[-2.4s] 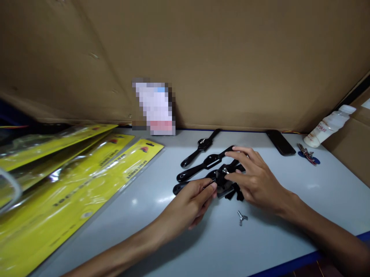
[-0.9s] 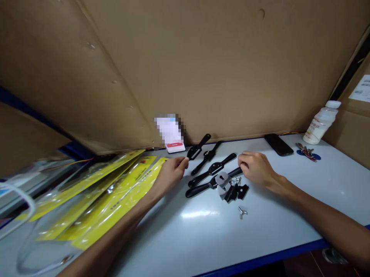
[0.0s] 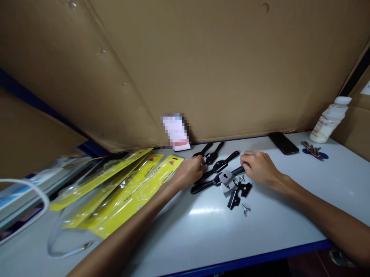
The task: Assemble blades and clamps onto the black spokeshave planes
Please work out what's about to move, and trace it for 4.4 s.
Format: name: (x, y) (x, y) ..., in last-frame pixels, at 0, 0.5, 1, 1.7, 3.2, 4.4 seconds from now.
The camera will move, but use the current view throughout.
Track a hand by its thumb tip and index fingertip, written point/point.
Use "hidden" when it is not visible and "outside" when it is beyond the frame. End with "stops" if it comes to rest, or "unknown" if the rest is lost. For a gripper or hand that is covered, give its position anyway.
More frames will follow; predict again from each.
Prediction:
black spokeshave body: (211, 158) (211, 158) (208, 155) (224, 175) (222, 177) (225, 178)
silver wing screw: (209, 155) (209, 155) (207, 155) (227, 172) stops
left hand: (205, 165)/(204, 165) (203, 169)/(201, 171) (202, 161)/(202, 167) (226, 185)/(227, 191) (227, 183)/(223, 190) (228, 187)/(223, 193)
right hand: (248, 163)/(245, 170) (247, 164)/(244, 171) (246, 165)/(242, 171) (228, 177)/(235, 186) (238, 177)/(228, 183) (229, 179)/(230, 177)

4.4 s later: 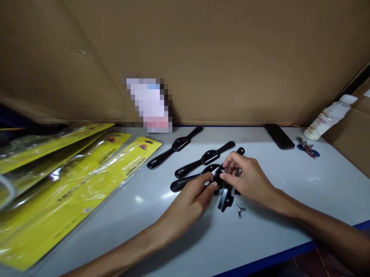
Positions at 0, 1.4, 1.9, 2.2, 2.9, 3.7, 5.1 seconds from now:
black spokeshave body: (221, 175) (219, 165) (202, 152) (203, 155) (197, 148) stops
black spokeshave body: (208, 173) (208, 173) (208, 173) (208, 173) (208, 173) (209, 170) (209, 160)
silver wing screw: (223, 169) (230, 159) hidden hidden hidden (258, 162) (258, 162)
left hand: (222, 183)/(215, 191) (219, 175)/(208, 187) (196, 158)/(191, 169) (195, 160)/(188, 171) (187, 151)/(189, 148) (210, 177)/(215, 157) (211, 164)/(207, 181)
right hand: (223, 174)/(225, 172) (232, 157)/(235, 164) (244, 146)/(244, 151) (242, 149)/(240, 154) (218, 188)/(208, 172) (222, 182)/(211, 181) (251, 141)/(249, 140)

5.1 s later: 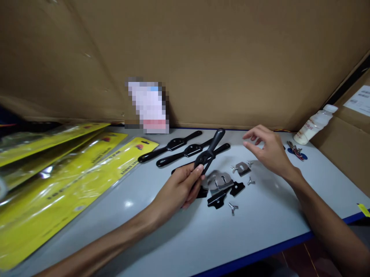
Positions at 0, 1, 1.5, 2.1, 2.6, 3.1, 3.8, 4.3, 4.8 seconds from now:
black spokeshave body: (205, 160) (205, 160) (211, 167) (208, 164) (208, 164) (213, 168) (216, 182) (214, 172) (215, 172)
slotted steel blade: (243, 168) (235, 155) (210, 165) (207, 164) (207, 164) (211, 165) (213, 177) (212, 169) (212, 170)
black clamp plate: (237, 189) (237, 189) (237, 189) (237, 189) (238, 192) (217, 161) (215, 183) (212, 172) (213, 173)
silver wing screw: (234, 168) (234, 168) (234, 168) (234, 168) (234, 168) hidden hidden (235, 166) (239, 175)
left hand: (207, 164)/(201, 180) (206, 161)/(203, 181) (211, 165)/(206, 187) (209, 167)/(201, 187) (208, 166)/(201, 187) (213, 167)/(206, 188) (220, 179)/(208, 198) (213, 172)/(204, 190) (214, 172)/(205, 191)
right hand: (244, 143)/(243, 142) (229, 159)/(239, 157) (214, 173)/(219, 177) (241, 166)/(238, 168) (242, 193)/(246, 190) (221, 162)/(229, 162) (218, 168)/(215, 169) (238, 169)/(233, 169) (241, 176)/(240, 179)

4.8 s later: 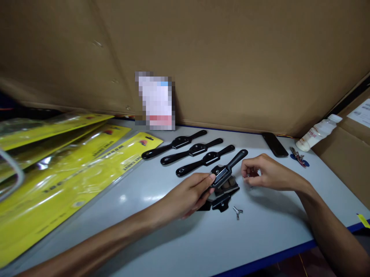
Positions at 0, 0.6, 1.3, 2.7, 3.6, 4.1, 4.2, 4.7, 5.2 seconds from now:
black spokeshave body: (221, 175) (223, 184) (220, 188) stops
slotted steel blade: (219, 172) (220, 177) hidden (217, 178) stops
black clamp plate: (222, 175) (224, 186) (219, 189) (221, 189) stops
silver wing screw: (245, 178) (221, 177) hidden (219, 180) stops
left hand: (221, 174)/(210, 193) (226, 180)/(212, 199) (224, 181)/(213, 197) (226, 183)/(213, 200) (228, 185)/(215, 200) (224, 185)/(214, 201) (226, 185)/(212, 201) stops
right hand: (247, 180)/(245, 183) (221, 171)/(224, 178) (222, 175)/(217, 183) (223, 179)/(220, 188) (222, 176)/(220, 181) (221, 181)/(221, 182) (220, 180)/(223, 184) (223, 171)/(225, 180) (224, 173)/(220, 180)

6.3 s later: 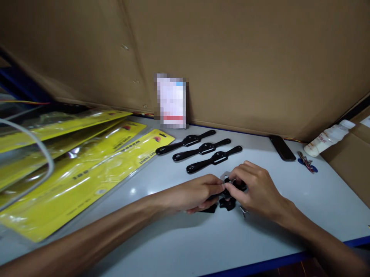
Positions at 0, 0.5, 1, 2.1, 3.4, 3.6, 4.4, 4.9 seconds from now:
right hand: (227, 183)/(231, 185) (241, 178)/(224, 178) (235, 180)/(232, 187) (231, 181)/(226, 184) (231, 181)/(239, 193) (232, 188)/(226, 182) (230, 186)/(228, 189) (238, 185)/(224, 182)

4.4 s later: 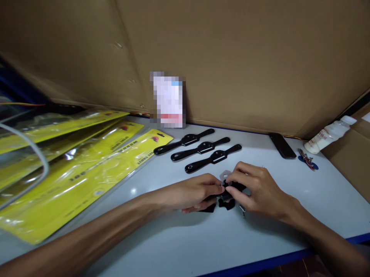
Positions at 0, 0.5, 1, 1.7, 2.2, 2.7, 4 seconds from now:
right hand: (229, 185)/(227, 188) (237, 184)/(223, 181) (231, 182)/(227, 188) (230, 187)/(231, 189) (232, 179)/(235, 188) (231, 179)/(233, 188) (232, 186)/(226, 181)

